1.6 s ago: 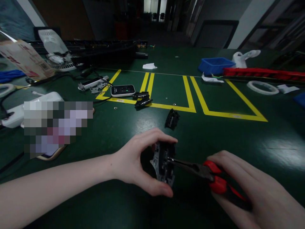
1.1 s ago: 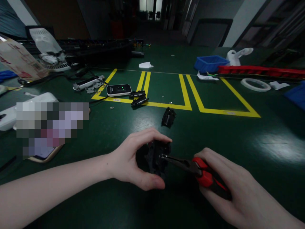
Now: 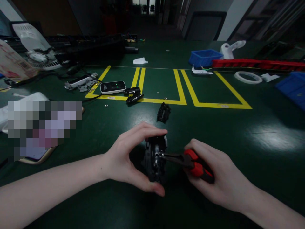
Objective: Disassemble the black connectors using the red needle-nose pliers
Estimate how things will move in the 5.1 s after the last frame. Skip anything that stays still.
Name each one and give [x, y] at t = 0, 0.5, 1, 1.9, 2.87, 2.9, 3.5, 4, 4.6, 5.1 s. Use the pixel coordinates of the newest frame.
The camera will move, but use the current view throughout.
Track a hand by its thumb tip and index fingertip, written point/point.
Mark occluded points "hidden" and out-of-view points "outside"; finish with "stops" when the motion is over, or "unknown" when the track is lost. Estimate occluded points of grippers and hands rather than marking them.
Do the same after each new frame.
left hand: [162, 207]/[172, 133] [155, 217]/[173, 141] [157, 210]/[175, 133] [155, 212]/[175, 138] [152, 212]/[172, 142] [153, 211]/[172, 141] [161, 196]/[173, 132] [158, 202]/[174, 138] [156, 202]/[174, 140] [157, 210]/[174, 139]

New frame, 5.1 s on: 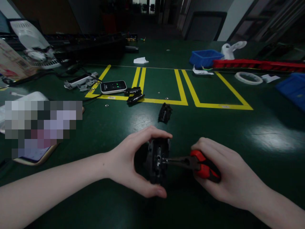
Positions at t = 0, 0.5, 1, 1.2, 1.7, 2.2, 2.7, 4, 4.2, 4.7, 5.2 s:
red-handled needle-nose pliers: [197, 163] [196, 158] [194, 164] [195, 162] [193, 160] [196, 157] [198, 155] [206, 156] [205, 164] [200, 173] [203, 174]
black plastic connector: [158, 161] [158, 155] [157, 158] [158, 158] [157, 157] [155, 156] [152, 141] [158, 153] [157, 160] [159, 170] [159, 170]
left hand: [160, 213]/[177, 140] [160, 197]/[172, 130] [151, 210]/[171, 139] [150, 210]/[171, 135] [148, 207]/[172, 134] [150, 190]/[173, 133] [157, 171]/[163, 118] [160, 186]/[176, 133] [160, 205]/[180, 148] outside/[180, 161] [153, 219]/[180, 160]
right hand: [195, 166]/[192, 162] [195, 162]/[191, 159] [193, 165]/[189, 162] [192, 165]/[189, 161] [191, 164]/[187, 157] [193, 161]/[190, 155] [199, 157]/[192, 145] [204, 156]/[194, 143] [199, 165]/[191, 154] [194, 172]/[189, 166] [193, 174]/[190, 169]

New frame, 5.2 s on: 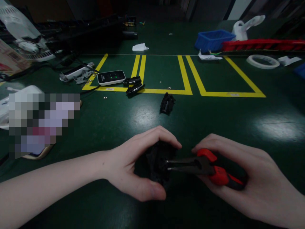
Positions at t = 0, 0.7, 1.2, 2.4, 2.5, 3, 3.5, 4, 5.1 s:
red-handled needle-nose pliers: [210, 167] [207, 167] [205, 162] [211, 161] [212, 162] [212, 165] [210, 166] [208, 165] [202, 161]
black plastic connector: [161, 163] [163, 161] [164, 149] [163, 157] [163, 157] [162, 161] [162, 161] [159, 160] [162, 150]
left hand: [155, 216]/[185, 153] [157, 228]/[191, 138] [163, 185]/[186, 122] [156, 194]/[185, 133] [157, 193]/[185, 135] [169, 193]/[180, 140] [171, 190]/[181, 140] [172, 186]/[182, 141] [154, 193]/[182, 128]

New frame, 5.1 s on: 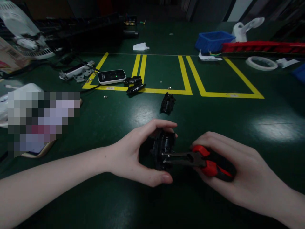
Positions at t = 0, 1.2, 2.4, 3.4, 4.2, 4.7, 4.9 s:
red-handled needle-nose pliers: [203, 160] [206, 149] [198, 157] [215, 152] [212, 153] [209, 152] [206, 154]
black plastic connector: [163, 149] [162, 142] [171, 142] [167, 151] [167, 150] [166, 148] [163, 149]
left hand: [155, 191]/[183, 127] [161, 161]/[169, 116] [169, 129]/[183, 130] [173, 164]/[191, 135] [172, 167]/[194, 121] [175, 170]/[188, 126] [177, 170]/[184, 136]
right hand: [196, 163]/[193, 157] [196, 153]/[192, 144] [190, 162]/[183, 149] [208, 154]/[200, 136] [205, 156]/[198, 144] [204, 156]/[202, 150] [203, 157]/[201, 153]

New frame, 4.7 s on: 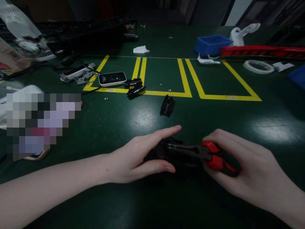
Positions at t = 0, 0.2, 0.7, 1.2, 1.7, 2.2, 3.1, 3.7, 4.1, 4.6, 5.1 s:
red-handled needle-nose pliers: [209, 155] [205, 156] [201, 154] [214, 154] [211, 153] [209, 154] [208, 158] [203, 156] [204, 156] [206, 155] [206, 154]
black plastic connector: [166, 151] [163, 152] [161, 152] [164, 153] [164, 154] [164, 155] [166, 159] [165, 156] [164, 157] [164, 155] [165, 152]
left hand: [176, 172]/[188, 129] [177, 172]/[183, 138] [181, 175]/[176, 146] [179, 171]/[176, 143] [179, 173]/[186, 143] [180, 177]/[188, 147] [192, 190]/[171, 156] [183, 179]/[178, 152] [181, 178]/[186, 150] [185, 180]/[184, 150] [179, 168]/[183, 143]
right hand: [204, 158]/[202, 153] [203, 159]/[201, 156] [197, 157]/[193, 145] [204, 153]/[200, 145] [206, 153]/[199, 142] [207, 154]/[203, 151] [204, 156]/[203, 156] [200, 157]/[199, 159] [201, 158]/[198, 161] [202, 156]/[200, 155] [205, 155]/[203, 153]

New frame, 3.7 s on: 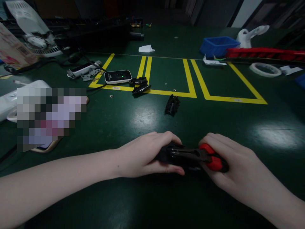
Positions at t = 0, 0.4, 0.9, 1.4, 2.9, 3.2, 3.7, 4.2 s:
red-handled needle-nose pliers: [208, 156] [208, 156] [210, 155] [210, 154] [207, 153] [210, 151] [210, 154] [211, 154]
left hand: [189, 177]/[183, 151] [187, 176]/[192, 149] [191, 177]/[190, 149] [184, 166]/[189, 142] [192, 175]/[188, 147] [191, 177]/[186, 147] [192, 181]/[188, 151] [190, 175]/[186, 148]
right hand: [204, 157]/[204, 159] [205, 158]/[203, 160] [207, 156]/[205, 155] [210, 155]/[208, 153] [207, 154]/[203, 153] [209, 152]/[206, 150] [208, 156]/[205, 153] [213, 156]/[209, 154]

